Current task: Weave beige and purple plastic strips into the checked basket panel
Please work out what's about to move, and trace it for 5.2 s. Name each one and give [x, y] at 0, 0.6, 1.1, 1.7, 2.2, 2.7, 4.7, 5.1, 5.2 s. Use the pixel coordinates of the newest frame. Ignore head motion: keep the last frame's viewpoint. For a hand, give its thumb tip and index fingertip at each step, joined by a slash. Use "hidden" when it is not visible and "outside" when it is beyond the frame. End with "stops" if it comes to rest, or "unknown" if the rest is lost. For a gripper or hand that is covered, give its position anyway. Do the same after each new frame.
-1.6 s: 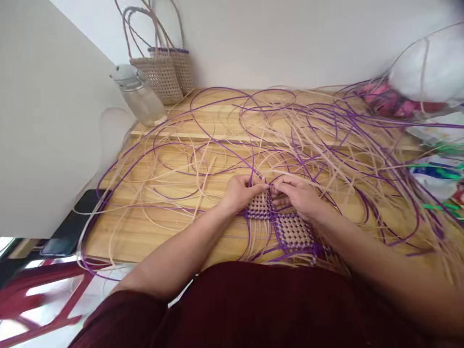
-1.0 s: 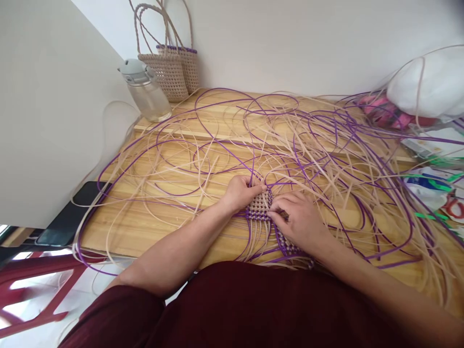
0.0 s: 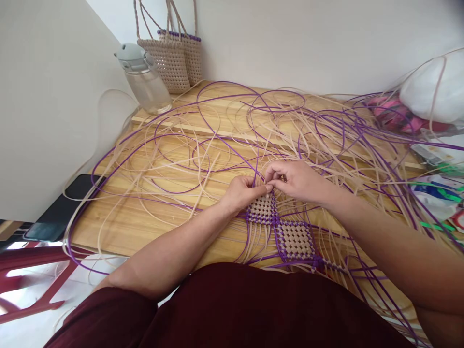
purple plastic strip: [271, 187] [281, 197] [274, 194] [272, 182] [268, 182] [263, 181] hidden hidden hidden
right hand: [272, 182]/[268, 182] [286, 196]/[284, 199] [278, 195]/[272, 196] [274, 183]/[267, 181] [273, 184]/[264, 179] [268, 182]/[261, 182] unknown

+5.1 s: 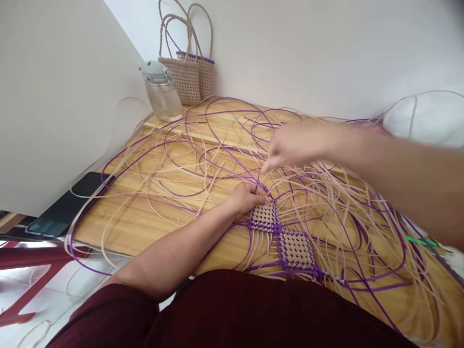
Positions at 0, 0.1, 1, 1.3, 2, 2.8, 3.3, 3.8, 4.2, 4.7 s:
beige plastic strip: hidden hidden hidden hidden hidden [268, 196] [273, 188] [271, 202] [271, 210] [273, 213]
left hand: [276, 201]/[268, 200] [276, 202]/[267, 200] [281, 203]/[271, 198] [280, 202]/[270, 198] [269, 197]/[266, 193] [265, 200]/[266, 201] [275, 199]/[269, 199] stops
right hand: [258, 179]/[270, 177] [262, 187]/[272, 189] [271, 193]/[269, 199] [265, 193]/[264, 199] [255, 188]/[252, 193] [271, 198]/[271, 198] [265, 188]/[268, 194] [274, 207]/[272, 206] [276, 219]/[276, 223] [275, 219]/[274, 224]

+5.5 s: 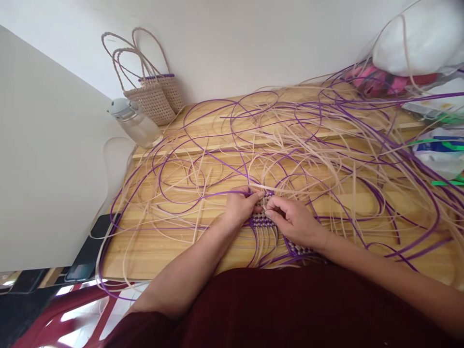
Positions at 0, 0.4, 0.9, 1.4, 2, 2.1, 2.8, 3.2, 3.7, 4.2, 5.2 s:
beige plastic strip: [265, 206] [264, 200] [263, 194] [277, 170] [272, 165] [273, 170] [257, 118] [251, 147] [245, 178] [245, 176] [244, 174]
left hand: [267, 193]/[261, 196] [267, 194]/[260, 194] [266, 194]/[260, 194] [266, 189]/[260, 194] [263, 201]/[258, 190] [260, 202]/[255, 189] [255, 194]/[258, 191] [258, 190]/[255, 190] [259, 190]/[257, 187] [256, 183]/[253, 187] [256, 192]/[252, 190]
right hand: [269, 213]/[273, 218] [266, 198]/[265, 201] [256, 190]/[260, 192] [258, 145]/[262, 154] [259, 166]/[262, 173] [268, 174]/[268, 177] [260, 113]/[263, 116] [243, 24]/[265, 69] [254, 180]/[245, 186] [240, 200]/[228, 181] [256, 179]/[245, 178]

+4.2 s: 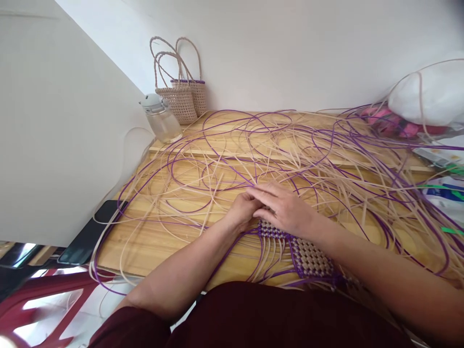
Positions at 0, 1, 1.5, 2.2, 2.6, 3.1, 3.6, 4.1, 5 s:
beige plastic strip: [262, 188] [261, 185] [258, 189] [283, 214] [271, 218] [266, 200] [270, 192] [276, 193] [272, 199]
left hand: [272, 196]/[268, 200] [271, 205]/[268, 202] [276, 205]/[268, 201] [277, 204]/[270, 200] [277, 205]/[267, 199] [276, 205]/[262, 192] [275, 205]/[265, 193] [275, 207]/[269, 200] [277, 208]/[269, 201]
right hand: [255, 210]/[246, 189] [272, 192]/[261, 189] [277, 195]/[266, 197] [279, 209]/[270, 211] [269, 213]/[261, 195] [268, 190]/[259, 194] [279, 190]/[275, 192] [291, 197]/[282, 204] [283, 200]/[279, 203]

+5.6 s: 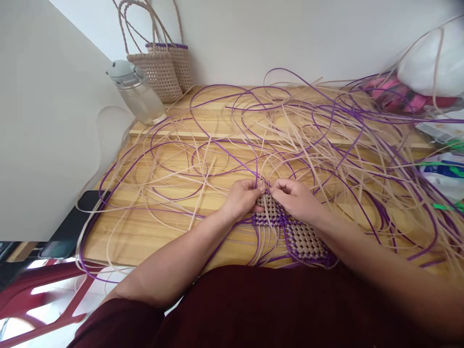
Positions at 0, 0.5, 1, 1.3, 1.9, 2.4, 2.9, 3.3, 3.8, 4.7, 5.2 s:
purple plastic strip: hidden hidden hidden hidden [275, 188] [276, 189] [265, 205] [271, 185] [263, 185] hidden hidden
beige plastic strip: [267, 198] [271, 205] [271, 206] [284, 206] [268, 168] hidden hidden hidden hidden hidden hidden
left hand: [267, 189]/[266, 192] [272, 187]/[265, 190] [274, 190]/[267, 195] [275, 192]/[265, 195] [275, 190]/[269, 192] [275, 192]/[267, 192] [276, 195]/[263, 194] [279, 193]/[267, 192] [279, 196]/[268, 191] [275, 192]/[265, 193] [279, 193]/[269, 196]
right hand: [269, 190]/[276, 198] [274, 191]/[282, 200] [272, 217]/[279, 204] [300, 215]/[289, 213] [272, 183]/[275, 191] [280, 186]/[281, 186] [273, 208]/[274, 215] [269, 182]/[274, 180] [269, 184]/[261, 186] unknown

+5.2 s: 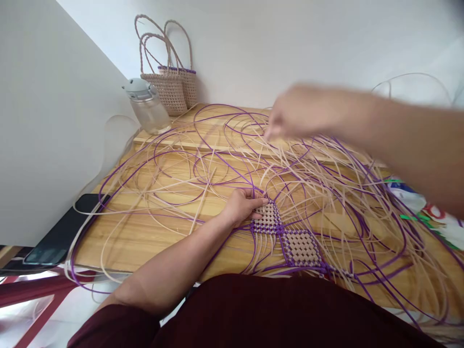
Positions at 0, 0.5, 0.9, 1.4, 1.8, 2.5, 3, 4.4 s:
beige plastic strip: hidden hidden hidden hidden [266, 192] [265, 191] [263, 209] [269, 214]

